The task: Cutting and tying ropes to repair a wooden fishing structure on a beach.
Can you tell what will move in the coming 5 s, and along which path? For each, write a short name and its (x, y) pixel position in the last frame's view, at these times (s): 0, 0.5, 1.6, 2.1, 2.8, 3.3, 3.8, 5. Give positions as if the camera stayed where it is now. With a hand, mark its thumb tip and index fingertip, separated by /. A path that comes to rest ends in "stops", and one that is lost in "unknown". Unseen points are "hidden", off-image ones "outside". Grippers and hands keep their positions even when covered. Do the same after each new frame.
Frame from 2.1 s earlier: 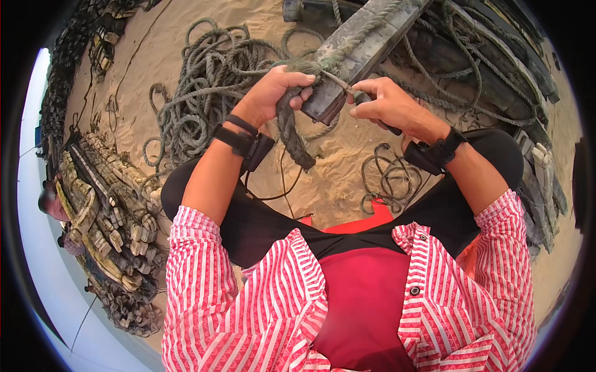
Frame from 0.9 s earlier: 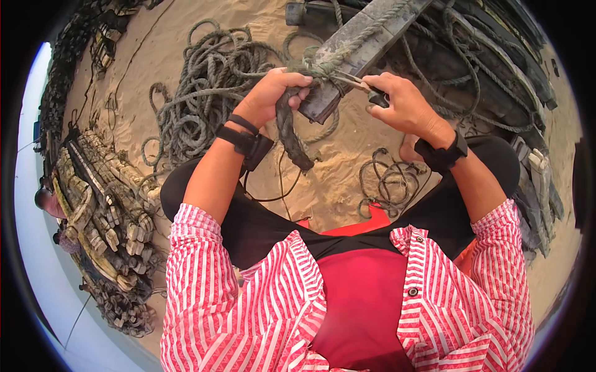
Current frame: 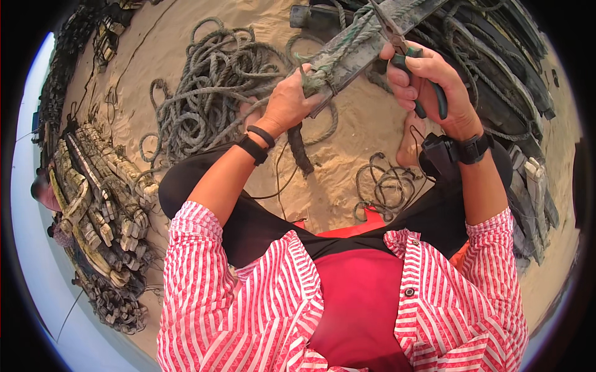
green-handled needle-nose pliers: (402, 54) (397, 55) (390, 120) (362, 92) (370, 95) (364, 49) (444, 46) (446, 49)
bundle of long grey slats: (372, 33) (381, 33) (381, 33) (381, 33) (366, 12) (395, 23) (384, 25) (399, 58)
thick grey rope with knotted end: (307, 93) (314, 98) (331, 97) stops
thin green twine: (345, 45) (326, 53) (314, 67) (313, 71) (300, 49) (322, 53) (373, 66) (408, 75)
left hand: (325, 95)/(310, 65) (328, 80)/(322, 66) (298, 64)/(299, 71) (324, 57)/(334, 46) (289, 2)/outside (314, 29)/(317, 27) (319, 96)/(310, 54) (370, 170)/(363, 162)
right hand: (412, 60)/(385, 56) (392, 76)/(377, 61) (406, 132)/(400, 122) (371, 105)/(363, 81) (384, 104)/(375, 94) (355, 50)/(347, 52) (439, 40)/(433, 40) (437, 59)/(439, 40)

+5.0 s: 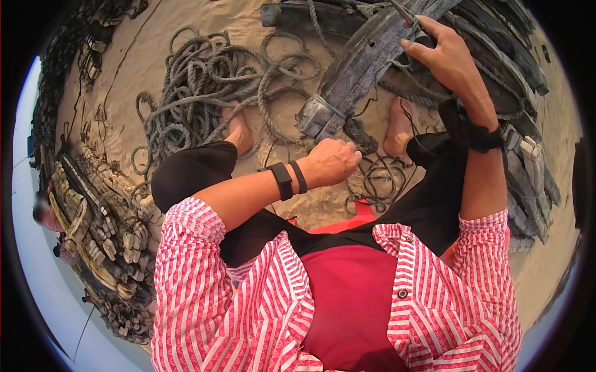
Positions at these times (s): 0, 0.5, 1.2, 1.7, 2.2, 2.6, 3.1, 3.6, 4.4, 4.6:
green-handled needle-nose pliers: (417, 28) (406, 25) (389, 20) (360, 56) (335, 77) (333, 81) (328, 84) (332, 82) (333, 83) (328, 85)
bundle of long grey slats: (377, 46) (377, 46) (344, 23) outside (329, 8) (319, 6) outside (338, 1) (347, 1) outside
thick grey rope with knotted end: (354, 132) (358, 119) (321, 106) (281, 95) (280, 117) (288, 109) (299, 104) (297, 106) (301, 105) (294, 106)
thin green twine: (386, 60) (358, 87) (358, 87) (281, 57) (287, 76) (286, 69) (283, 66) (289, 63) (289, 62) (272, 64)
left hand: (353, 164)/(345, 156) (335, 104)/(322, 107) (325, 90)/(317, 89) (278, 48)/(285, 57) (288, 72)/(298, 87) (295, 73)/(301, 75) (301, 79)/(294, 72) (300, 73)/(295, 70) (304, 74)/(298, 70) (295, 78)/(290, 71)

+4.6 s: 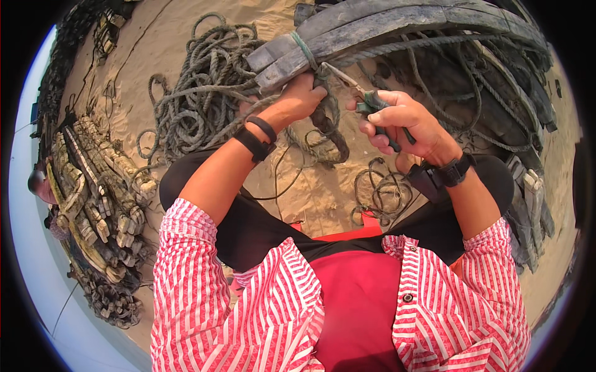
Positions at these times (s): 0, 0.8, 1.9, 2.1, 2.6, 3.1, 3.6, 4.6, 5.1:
green-handled needle-nose pliers: (371, 100) (383, 89) (417, 82) (433, 64) (369, 104) (360, 109) (458, 50) (484, 49) (467, 78)
bundle of long grey slats: (396, 20) (394, 22) (392, 28) (397, 28) (404, 28) (398, 33) (403, 38) (413, 26) (444, 54)
thick grey rope with knotted end: (321, 112) (312, 112) (301, 121) (311, 120) (319, 119) (324, 125) (305, 133) (335, 119) (313, 148)
thin green twine: (321, 69) (325, 63) (341, 59) (361, 48) (327, 79) (332, 85) (358, 55) (405, 38) (417, 56)
left hand: (329, 85)/(323, 77) (322, 85)/(316, 71) (312, 101)/(308, 105) (324, 100)/(317, 104) (329, 99)/(325, 102) (337, 103)/(328, 108) (318, 113)/(310, 121) (360, 81)/(360, 73) (367, 85)/(372, 73)
right hand: (377, 115)/(358, 107) (388, 106)/(367, 95) (425, 96)/(396, 77) (445, 73)/(416, 58) (379, 115)/(375, 98) (358, 121)/(359, 104) (451, 61)/(437, 41) (476, 54)/(476, 38) (476, 92)/(470, 81)

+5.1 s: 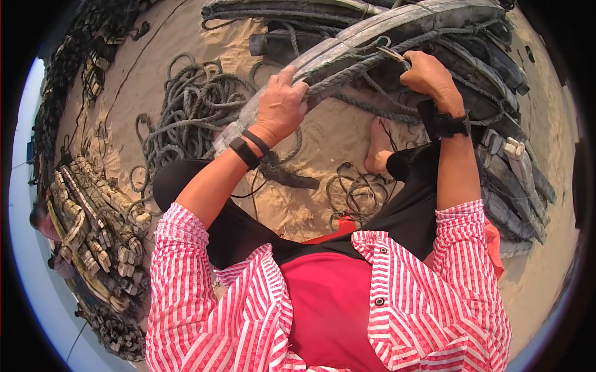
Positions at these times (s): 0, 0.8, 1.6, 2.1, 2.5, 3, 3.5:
green-handled needle-nose pliers: (402, 61) (337, 55) (286, 87) (308, 127) (309, 97) (336, 47) (336, 49)
bundle of long grey slats: (354, 45) (319, 62) (331, 46) (315, 30) (308, 22) (315, 25) (317, 30)
thick grey rope with knotted end: (272, 167) (272, 167) (277, 133) (262, 95) (267, 90) (273, 97) (287, 95)
thin green twine: (349, 56) (303, 65) (272, 112) (252, 73) (260, 65) (266, 69) (268, 77)
left hand: (303, 96)/(305, 83) (286, 69)/(286, 62) (265, 104)/(282, 116) (244, 84)/(253, 76) (252, 85)/(265, 72) (270, 92)/(275, 80) (318, 75)/(329, 67)
right hand: (413, 72)/(408, 64) (327, 74)/(325, 61) (282, 116)/(275, 96) (310, 149)/(302, 132) (303, 105)/(300, 92) (329, 56)/(336, 43) (334, 62)/(331, 56)

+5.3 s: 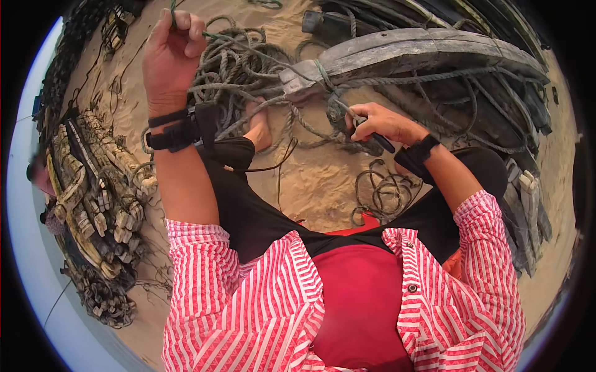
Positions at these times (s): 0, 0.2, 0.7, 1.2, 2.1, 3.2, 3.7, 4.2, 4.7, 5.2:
green-handled needle-nose pliers: (359, 122) (355, 108) (360, 98) (390, 77) (402, 61) (382, 98) (437, 106) (389, 96) (400, 100) (409, 102)
bundle of long grey slats: (410, 51) (402, 47) (403, 42) (413, 43) (411, 41) (439, 52) (418, 52) (424, 49) (404, 45) (404, 45)
thick grey rope with knotted end: (339, 116) (333, 108) (331, 101) (343, 96) (339, 91) (343, 120) (343, 120) (346, 113) (338, 105) (344, 108)
thin green twine: (261, 56) (254, 99) (325, 74) (331, 74) (352, 69) (330, 68) (387, 125) (341, 84) (341, 87) (349, 86)
left hand: (171, 18)/(183, 28) (199, 65)/(192, 87) (345, 101)/(344, 98) (362, 99)/(361, 95) (356, 97)/(358, 92) (352, 88)/(355, 62) (304, 97)/(303, 55) (313, 91)/(314, 45) (318, 74)/(332, 72) (356, 77)/(377, 90)
right hand: (360, 131)/(359, 123) (352, 121)/(353, 114) (360, 108)/(362, 94) (388, 84)/(388, 66) (396, 72)/(398, 59) (373, 108)/(358, 90) (436, 115)/(434, 102) (381, 101)/(373, 94) (389, 92)/(376, 75) (401, 81)/(391, 76)

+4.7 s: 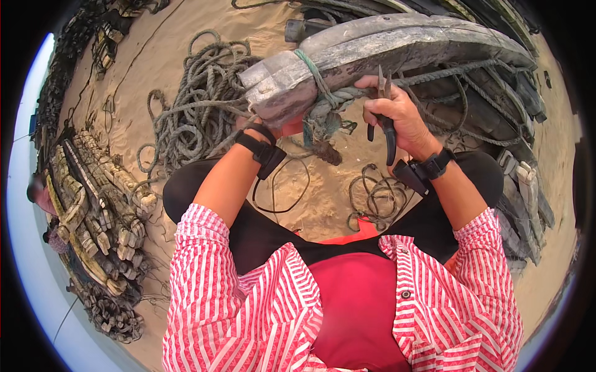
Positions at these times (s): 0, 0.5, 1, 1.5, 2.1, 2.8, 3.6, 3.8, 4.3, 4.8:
green-handled needle-nose pliers: (384, 107) (394, 108) (373, 117) (511, 108) (499, 107) (436, 85) (400, 104) (396, 107) (442, 114) (562, 134)
bundle of long grey slats: (386, 48) (384, 49) (409, 66) (409, 66) (409, 82) (388, 68) (392, 52) (397, 59) (456, 77) (426, 64)
thick grey rope with knotted end: (323, 116) (328, 119) (321, 144) (321, 144) (321, 144) (323, 135) (329, 134) (337, 142) (339, 168) (339, 168)
thin green twine: (328, 95) (334, 95) (234, 68) (394, 73) (424, 111) (345, 128) (329, 115) (280, 95) (378, 99) (470, 105)
left hand: (303, 84)/(317, 81) (338, 87)/(361, 97) (176, 13)/(184, 18) (366, 10)/(375, 1) (306, 99)/(304, 119) (319, 104)/(335, 116) (321, 106)/(354, 122) (235, 72)/(235, 83) (477, 51)/(459, 35) (320, 150)/(316, 104)
right hand: (372, 100)/(358, 83) (383, 87)/(373, 82) (358, 96)/(350, 89) (525, 98)/(502, 59) (487, 97)/(487, 90) (423, 65)/(421, 58) (396, 91)/(400, 76) (394, 104)/(393, 87) (428, 87)/(391, 48) (565, 110)/(554, 84)

